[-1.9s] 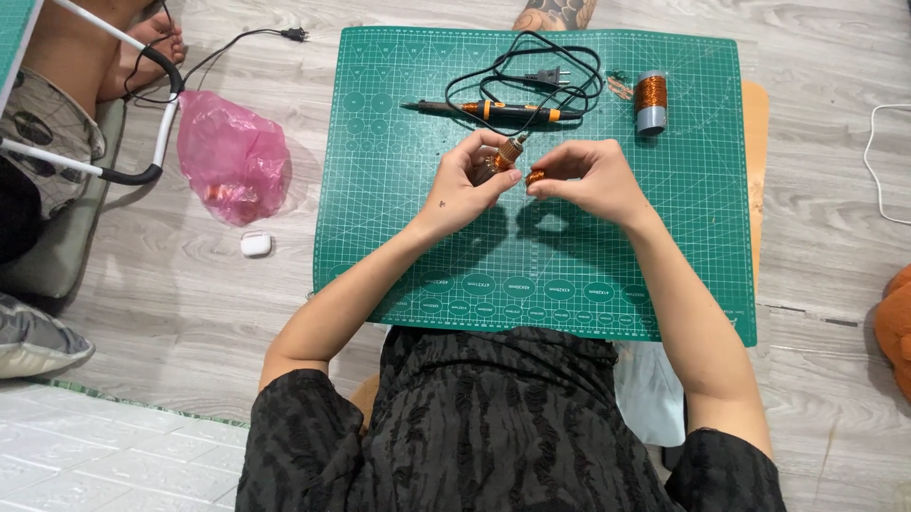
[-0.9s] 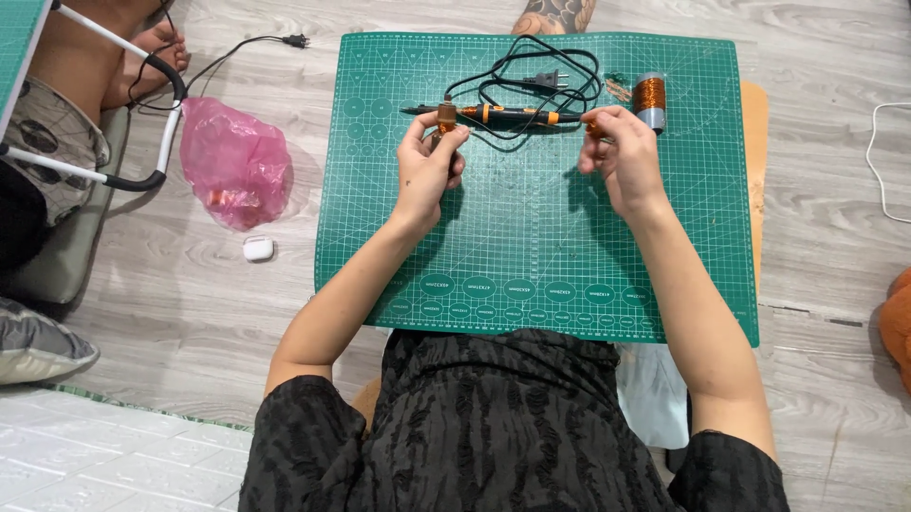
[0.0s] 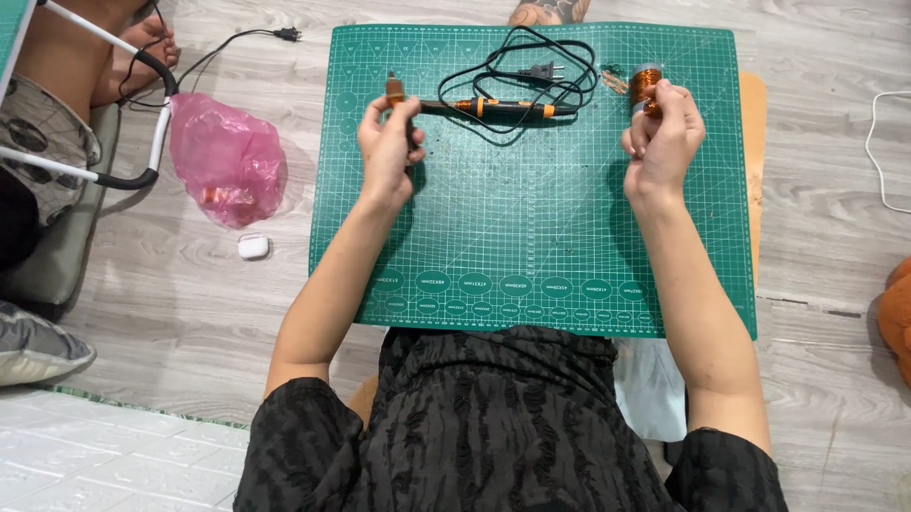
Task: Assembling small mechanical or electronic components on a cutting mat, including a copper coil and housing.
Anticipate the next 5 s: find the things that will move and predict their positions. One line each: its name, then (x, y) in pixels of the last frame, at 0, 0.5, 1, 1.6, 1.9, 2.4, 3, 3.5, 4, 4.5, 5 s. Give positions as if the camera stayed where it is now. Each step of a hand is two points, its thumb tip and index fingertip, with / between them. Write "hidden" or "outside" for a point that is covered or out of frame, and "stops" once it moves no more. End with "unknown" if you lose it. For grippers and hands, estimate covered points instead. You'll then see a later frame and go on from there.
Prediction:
motor armature with copper windings: (397, 105) (342, 93) (326, 91) (306, 90) (289, 90) (259, 92) (270, 87) (305, 84) (390, 100) (480, 152) (479, 151)
small copper wire coil: (651, 104) (643, 91) (689, 92) (738, 85) (749, 85) (784, 83) (856, 102) (797, 93) hidden hidden hidden
left hand: (413, 102)/(402, 97) (354, 83)/(347, 82) (334, 80)/(328, 80) (312, 80)/(309, 79) (298, 76)/(295, 79) (270, 81)/(260, 81) (283, 80)/(268, 79) (321, 80)/(309, 74) (409, 106)/(399, 92) (492, 163)/(489, 143) (489, 163)/(487, 146)
right hand: (664, 86)/(655, 100) (655, 83)/(643, 94) (713, 70)/(689, 83) (767, 67)/(735, 80) (779, 66)/(747, 80) (808, 64)/(779, 76) (889, 92)/(859, 96) (819, 68)/(798, 87) (618, 124)/(615, 140) (577, 149)/(576, 142) (564, 142)/(574, 143)

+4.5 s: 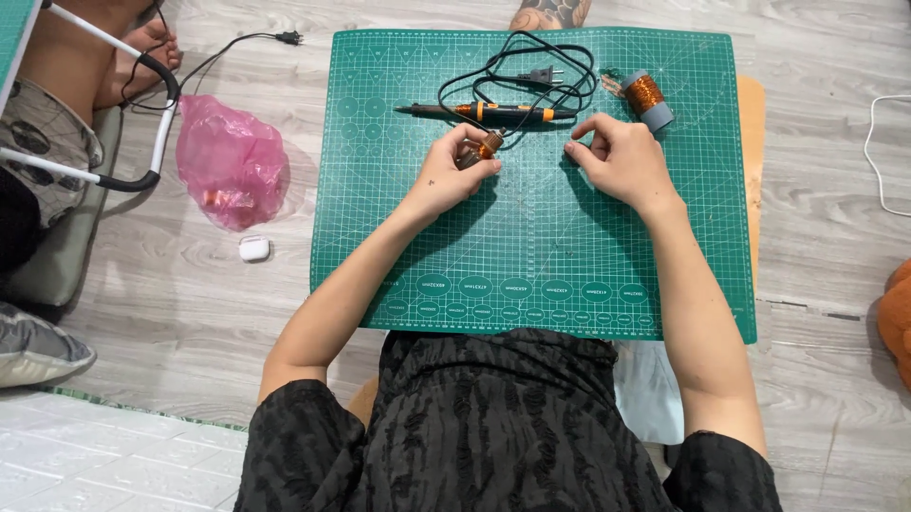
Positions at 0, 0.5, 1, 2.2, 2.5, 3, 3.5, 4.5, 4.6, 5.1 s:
motor armature with copper windings: (481, 152) (480, 152) (486, 156) (491, 161) (488, 160) (521, 210) (524, 216) (501, 159) (508, 166) (517, 213)
left hand: (494, 164)/(490, 144) (490, 164)/(488, 146) (500, 169)/(494, 148) (492, 149)/(502, 145) (481, 153)/(497, 147) (509, 213)/(535, 196) (514, 230)/(531, 200) (497, 166)/(500, 136) (502, 175)/(505, 135) (506, 223)/(525, 183)
right hand: (578, 150)/(576, 143) (565, 143)/(575, 144) (516, 204)/(508, 184) (530, 182)/(511, 187) (538, 185)/(519, 188) (531, 171)/(523, 174) (535, 155)/(527, 155) (553, 172)/(521, 175) (550, 178)/(522, 185) (533, 192)/(530, 188)

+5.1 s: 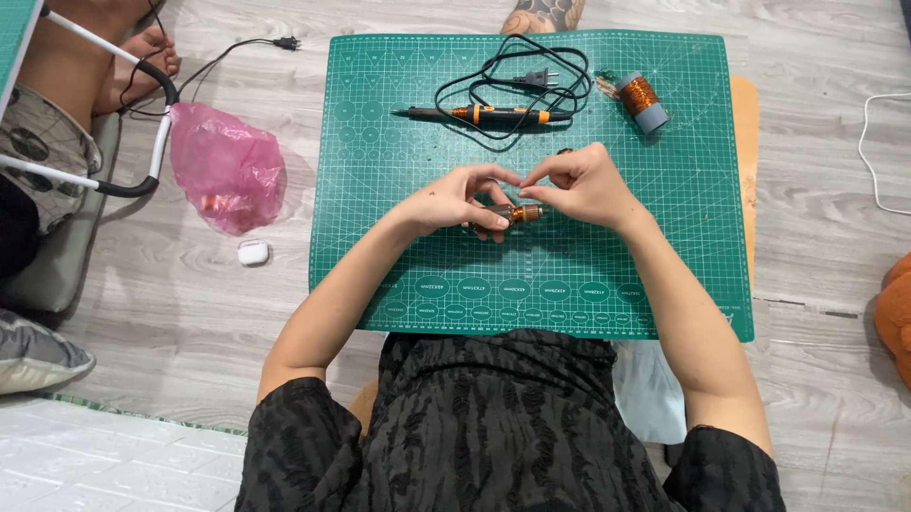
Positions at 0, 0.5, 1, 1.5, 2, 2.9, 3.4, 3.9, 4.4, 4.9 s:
motor armature with copper windings: (512, 215) (506, 189) (498, 172) (508, 189) (511, 219) (500, 177) (505, 176) (518, 218) (517, 212) (517, 207)
left hand: (502, 225)/(520, 185) (501, 201)/(509, 181) (494, 183)/(499, 159) (501, 200)/(511, 155) (501, 231)/(519, 199) (496, 187)/(502, 167) (498, 187)/(499, 150) (507, 229)/(517, 167) (511, 222)/(520, 198) (511, 218)/(519, 194)
right hand: (528, 193)/(525, 189) (530, 182)/(525, 183) (533, 180)/(515, 186) (539, 183)/(521, 183) (518, 199)/(515, 200) (536, 179)/(517, 185) (541, 179)/(527, 188) (532, 192)/(523, 191) (530, 184)/(519, 184) (528, 177)/(522, 180)

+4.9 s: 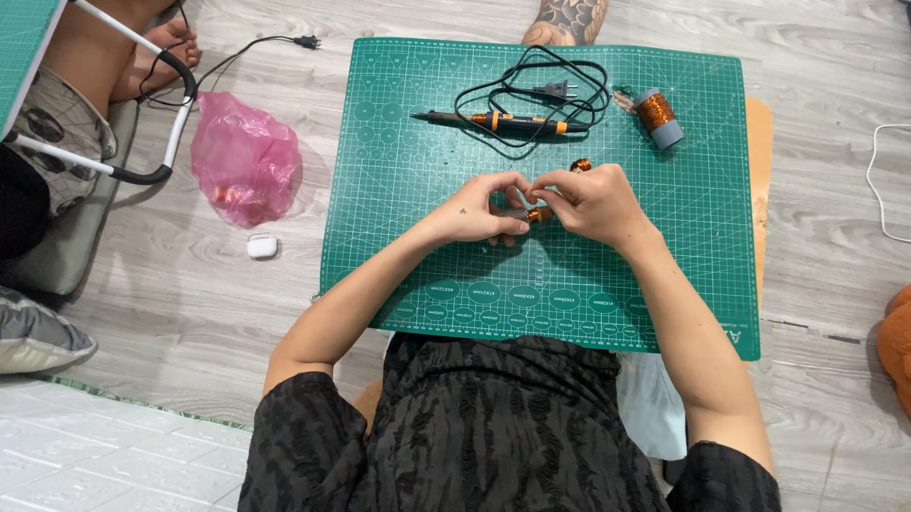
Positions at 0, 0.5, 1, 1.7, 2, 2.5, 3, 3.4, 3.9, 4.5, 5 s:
motor armature with copper windings: (530, 215) (516, 186) (519, 170) (525, 215) (522, 202) (516, 177) (515, 169) (523, 175) (536, 219) (538, 231) (530, 202)
left hand: (524, 226)/(533, 202) (515, 195)/(523, 180) (514, 180)/(514, 145) (520, 228)/(535, 195) (523, 213)/(534, 190) (520, 188)/(525, 164) (516, 180)/(515, 149) (519, 187)/(521, 156) (531, 231)/(541, 160) (528, 245)/(548, 186) (529, 214)/(535, 196)
right hand: (543, 186)/(537, 188) (553, 183)/(536, 186) (551, 182)/(535, 187) (543, 195)/(537, 193) (545, 186)/(536, 186) (553, 178)/(532, 179) (557, 172)/(533, 171) (559, 181)/(551, 190) (558, 175)/(546, 175) (554, 171)/(549, 177) (556, 167)/(550, 174)

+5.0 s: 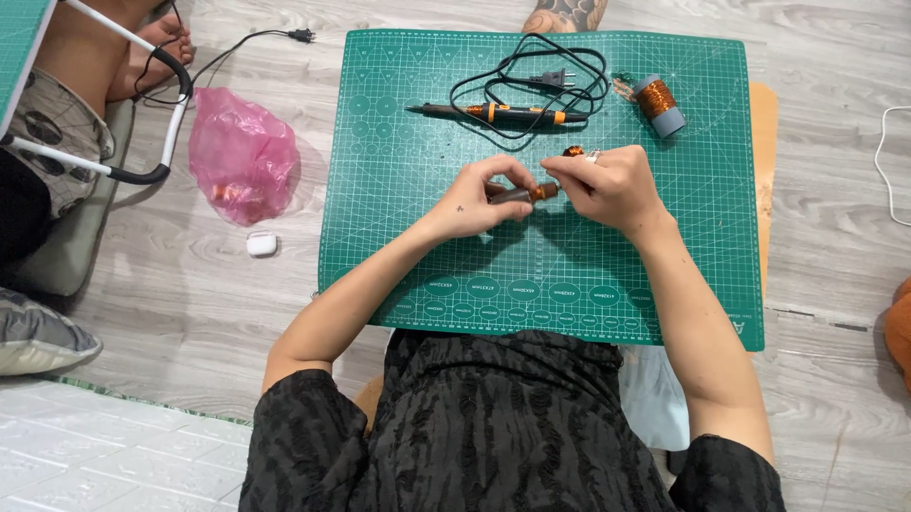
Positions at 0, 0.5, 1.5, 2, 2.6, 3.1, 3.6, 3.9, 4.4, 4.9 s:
motor armature with copper windings: (530, 193) (513, 158) (533, 208) (524, 179) (518, 173) (517, 170) (517, 170) (526, 173) (528, 179) (531, 186)
left hand: (529, 206)/(535, 187) (513, 166)/(523, 156) (525, 220)/(531, 176) (518, 193)/(519, 176) (518, 184)/(517, 167) (518, 181)/(515, 166) (519, 180)/(515, 166) (526, 181)/(526, 167) (527, 189)/(530, 173) (529, 197)/(534, 180)
right hand: (556, 157)/(550, 165) (564, 166)/(539, 171) (545, 186)/(541, 189) (544, 185)/(539, 190) (551, 175)/(533, 181) (550, 177)/(532, 183) (553, 181)/(534, 186) (564, 178)/(539, 181) (566, 180)/(545, 183) (565, 182)/(546, 184)

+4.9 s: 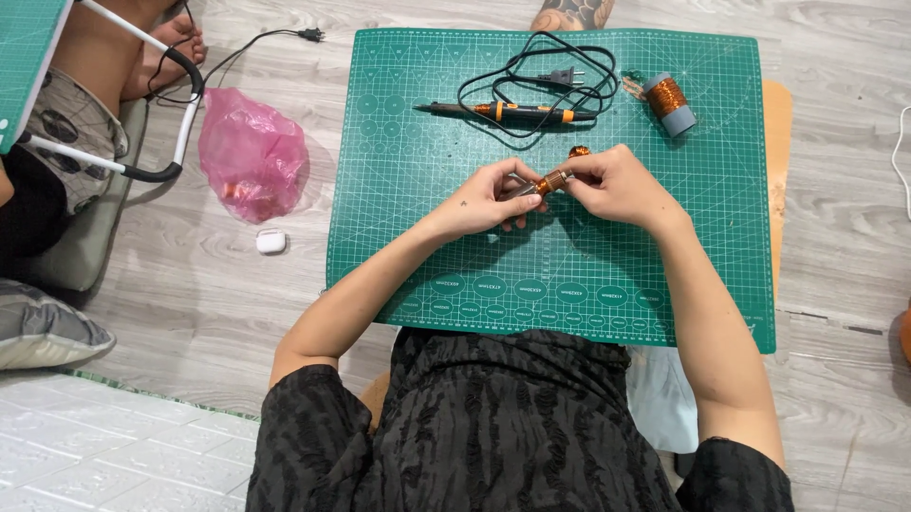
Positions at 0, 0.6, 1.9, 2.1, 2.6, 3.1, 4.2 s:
motor armature with copper windings: (539, 186) (541, 193) (527, 180) (525, 167) (538, 182) (535, 218) (529, 177)
left hand: (538, 197)/(543, 181) (541, 204)/(545, 189) (527, 191)/(529, 173) (522, 176)/(525, 158) (536, 190)/(538, 163) (532, 229)/(543, 190) (527, 190)/(528, 170)
right hand: (574, 183)/(555, 184) (576, 188)/(546, 183) (556, 184)/(544, 182) (558, 180)/(546, 180) (569, 186)/(562, 187) (548, 176)/(545, 177) (557, 169)/(552, 173)

